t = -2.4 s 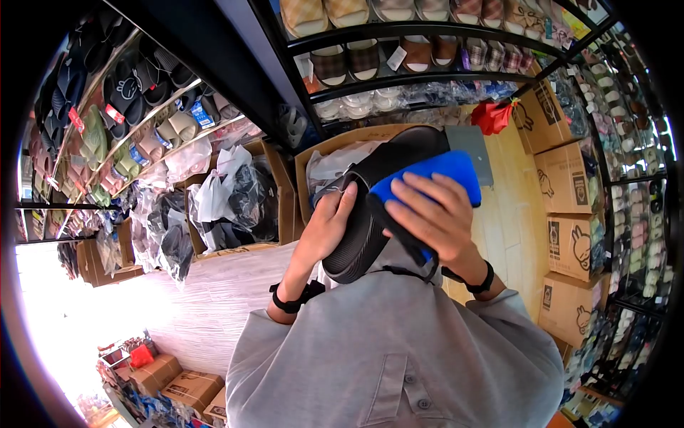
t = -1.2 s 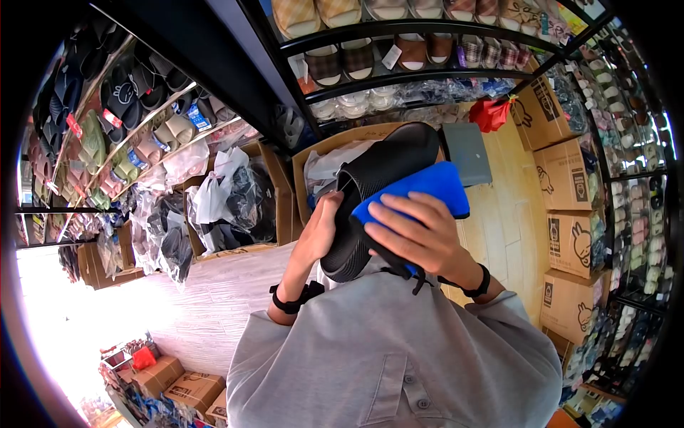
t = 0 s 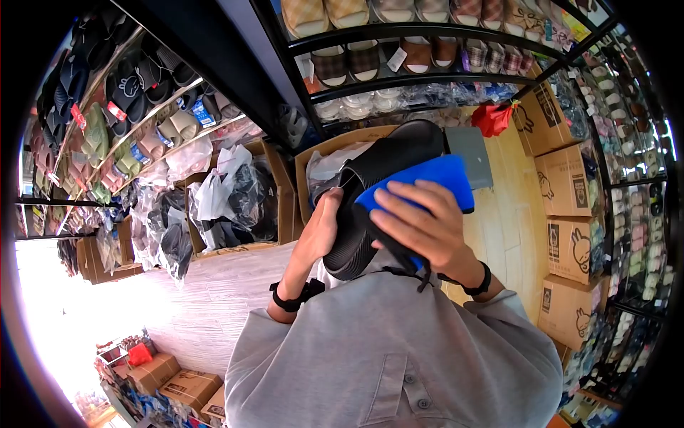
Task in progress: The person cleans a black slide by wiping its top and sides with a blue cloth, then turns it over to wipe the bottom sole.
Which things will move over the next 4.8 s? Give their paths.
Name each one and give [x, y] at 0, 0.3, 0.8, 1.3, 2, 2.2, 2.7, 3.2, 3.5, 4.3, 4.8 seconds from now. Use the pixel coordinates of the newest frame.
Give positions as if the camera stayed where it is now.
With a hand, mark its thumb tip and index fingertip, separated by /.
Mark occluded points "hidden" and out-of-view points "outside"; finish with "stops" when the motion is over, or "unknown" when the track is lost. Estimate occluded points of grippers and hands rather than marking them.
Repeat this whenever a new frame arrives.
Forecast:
black slide with white logo: [372, 190] [370, 192] [373, 192] [371, 191] [372, 192] [376, 192] [373, 186] [376, 182] [373, 185] [369, 179] [361, 177]
blue cloth with black edging: [417, 201] [422, 190] [417, 202] [417, 204] [432, 188] [442, 185] [420, 192] [414, 189] [422, 173] [405, 189] [407, 172]
left hand: [330, 191]/[339, 188] [331, 184]/[342, 186] [332, 188]/[342, 186] [336, 181]/[354, 188] [332, 183]/[345, 185] [336, 179]/[350, 187] [330, 167]/[365, 173] [337, 163]/[362, 176] [342, 165]/[354, 186] [328, 159]/[350, 183] [324, 157]/[345, 182]
right hand: [385, 233]/[376, 209] [389, 220]/[387, 189] [386, 230]/[381, 204] [383, 236]/[378, 213] [402, 213]/[401, 183] [404, 206]/[410, 177] [386, 229]/[376, 206] [382, 227]/[370, 205] [397, 205]/[386, 181] [377, 222]/[362, 204] [379, 202]/[368, 177]

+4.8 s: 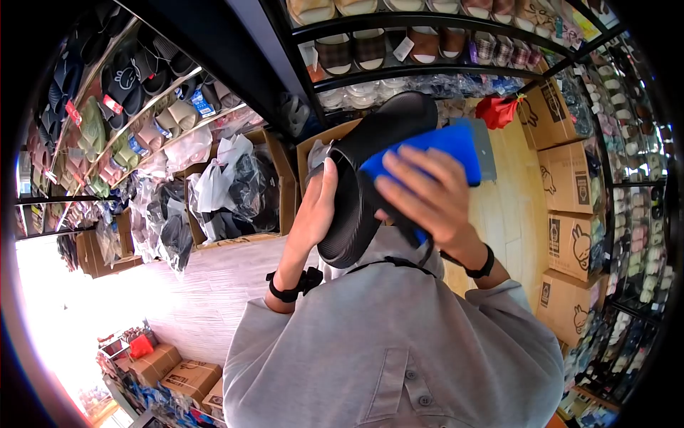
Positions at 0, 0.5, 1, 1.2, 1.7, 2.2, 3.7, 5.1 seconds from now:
black slide with white logo: [369, 171] [364, 172] [367, 175] [367, 175] [377, 186] [408, 188] [500, 125] [506, 151]
blue cloth with black edging: [421, 171] [415, 167] [428, 157] [408, 184] [442, 162] [469, 162] [545, 117] [561, 99]
left hand: [332, 151]/[352, 176] [325, 155]/[350, 176] [328, 155]/[353, 172] [329, 156]/[360, 175] [339, 161]/[364, 177] [384, 157]/[382, 189] [485, 106]/[488, 124] [482, 133]/[483, 154]
right hand: [391, 202]/[381, 176] [381, 199]/[373, 168] [398, 183]/[389, 153] [379, 217]/[358, 202] [405, 182]/[405, 148] [441, 184]/[440, 154] [532, 152]/[534, 122] [547, 115]/[554, 86]

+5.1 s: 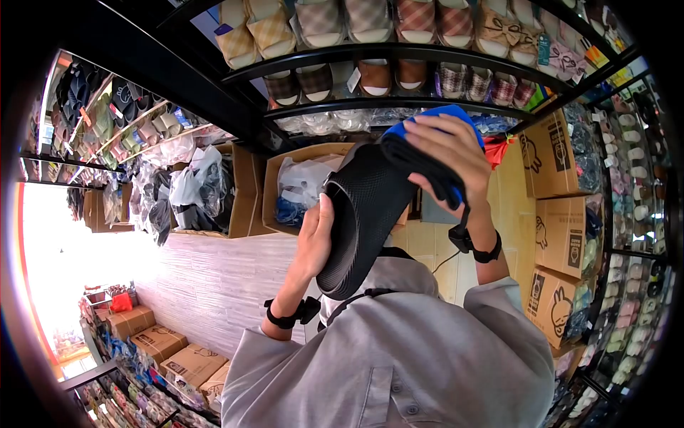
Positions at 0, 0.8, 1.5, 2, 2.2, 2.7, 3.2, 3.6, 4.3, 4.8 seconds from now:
black slide with white logo: [370, 209] [358, 210] [356, 220] [358, 217] [359, 218] [364, 213] [344, 202] [341, 206] [351, 213] [345, 213]
blue cloth with black edging: [433, 148] [400, 222] [395, 258] [393, 271] [429, 224] [401, 255] [368, 281] [396, 225] [370, 266] [358, 264]
left hand: [320, 190]/[348, 208] [311, 205]/[327, 218] [315, 235]/[322, 185] [312, 233]/[315, 183] [308, 238]/[315, 188] [318, 229]/[320, 187] [302, 221]/[311, 211] [311, 216]/[321, 214] [321, 212]/[327, 217] [315, 218]/[322, 221]
right hand: [405, 173]/[409, 131] [361, 268]/[356, 242] [369, 308]/[354, 287] [373, 313]/[358, 305] [396, 261]/[398, 226] [381, 289]/[367, 289] [355, 312]/[338, 313] [371, 257]/[353, 245] [353, 302]/[337, 299] [335, 303]/[317, 294]

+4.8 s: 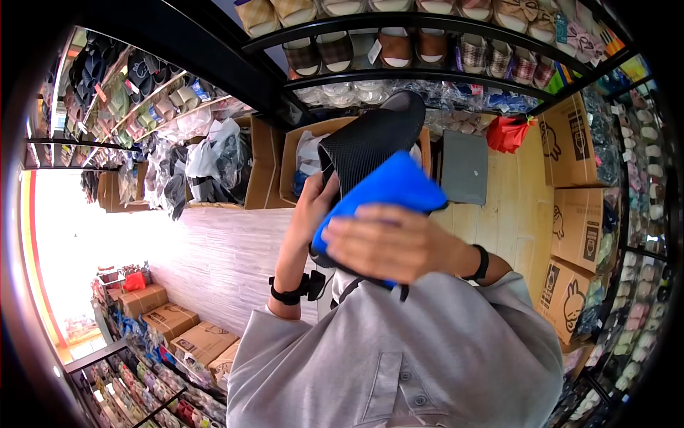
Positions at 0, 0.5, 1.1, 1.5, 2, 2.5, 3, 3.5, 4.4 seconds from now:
black slide with white logo: [366, 169] [367, 165] [375, 181] [373, 159] [367, 165] [323, 118] [307, 128] [305, 129] [303, 134]
matching black slide: hidden hidden hidden hidden hidden [265, 106] [257, 127] [249, 149] [276, 186]
blue cloth with black edging: [379, 214] [388, 194] [438, 118] [380, 221] [418, 124] [391, 168] [391, 144] [389, 153] [386, 144]
left hand: [335, 173]/[342, 179] [337, 167]/[343, 180] [350, 165]/[353, 185] [343, 162]/[350, 171] [331, 150]/[347, 160] [278, 155]/[284, 127] [265, 147]/[313, 119] [282, 145]/[324, 126] [287, 136]/[316, 120]
right hand: [353, 257]/[334, 245] [359, 231]/[340, 218] [414, 122]/[421, 85] [370, 257]/[350, 262] [390, 140]/[390, 102] [363, 181]/[380, 128] [368, 146]/[375, 111] [364, 174]/[348, 144] [360, 161]/[342, 130]

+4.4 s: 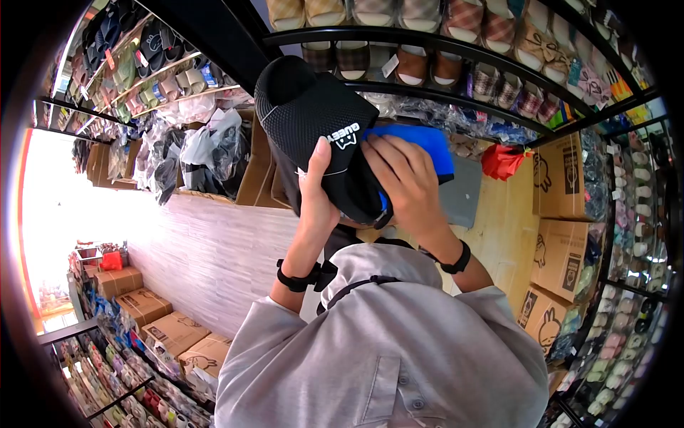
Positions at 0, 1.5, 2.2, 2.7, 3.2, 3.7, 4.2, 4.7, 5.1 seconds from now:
black slide with white logo: [324, 139] [295, 144] [295, 144] [280, 163] [287, 165] [315, 157] [293, 154] [339, 165] [375, 174]
matching black slide: [289, 187] [252, 190] [264, 190] [312, 220] [291, 209] [269, 197] [285, 191] [300, 186] [311, 183]
blue cloth with black edging: [406, 163] [399, 187] [391, 170] [412, 169] [385, 194] [400, 181] [389, 213] [414, 205] [445, 184]
left hand: [308, 138]/[337, 127] [253, 127]/[290, 104] [279, 135]/[303, 121] [233, 154]/[264, 130] [236, 153]/[284, 118] [299, 170]/[329, 153] [259, 167]/[296, 152] [353, 212]/[338, 156] [365, 215]/[337, 149]
right hand: [377, 175]/[367, 142] [402, 190]/[387, 153] [370, 192]/[350, 168] [400, 176]/[391, 147] [374, 223]/[365, 203] [374, 199]/[358, 173] [383, 234]/[363, 215] [409, 202]/[411, 173] [444, 173]/[450, 151]

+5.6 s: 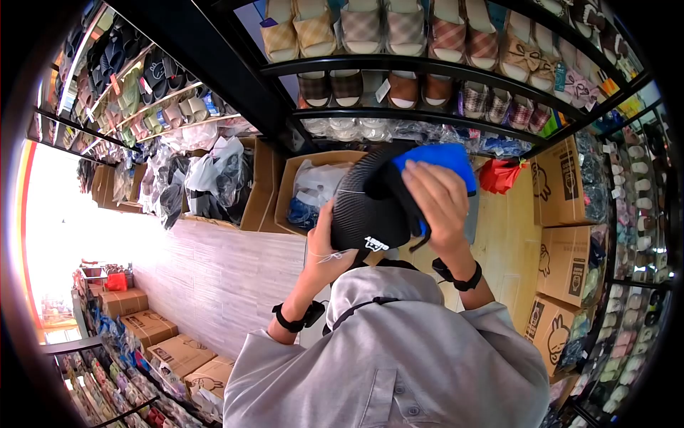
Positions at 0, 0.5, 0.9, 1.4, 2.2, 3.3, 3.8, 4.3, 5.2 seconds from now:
black slide with white logo: [374, 201] [379, 216] [355, 204] [304, 194] [352, 193] [346, 201] [320, 188] [301, 161] [279, 169]
matching black slide: [309, 207] [309, 205] hidden hidden hidden hidden [286, 174] [268, 172] [240, 170]
blue cloth with black edging: [430, 180] [432, 186] [431, 182] [415, 205] [385, 210] [352, 224] [321, 157] [294, 133] [254, 139]
left hand: [353, 240]/[339, 190] [345, 243]/[351, 196] [328, 230]/[313, 189] [325, 183]/[356, 170] [342, 207]/[341, 188] [325, 230]/[335, 220] [298, 210]/[321, 173] [276, 177]/[312, 142] [257, 191]/[284, 148]
right hand: [413, 192]/[406, 169] [416, 206]/[406, 183] [428, 182]/[432, 147] [407, 201]/[409, 171] [365, 238]/[355, 232] [334, 262]/[311, 264] [293, 199]/[295, 157] [273, 151]/[295, 105] [239, 138]/[266, 101]

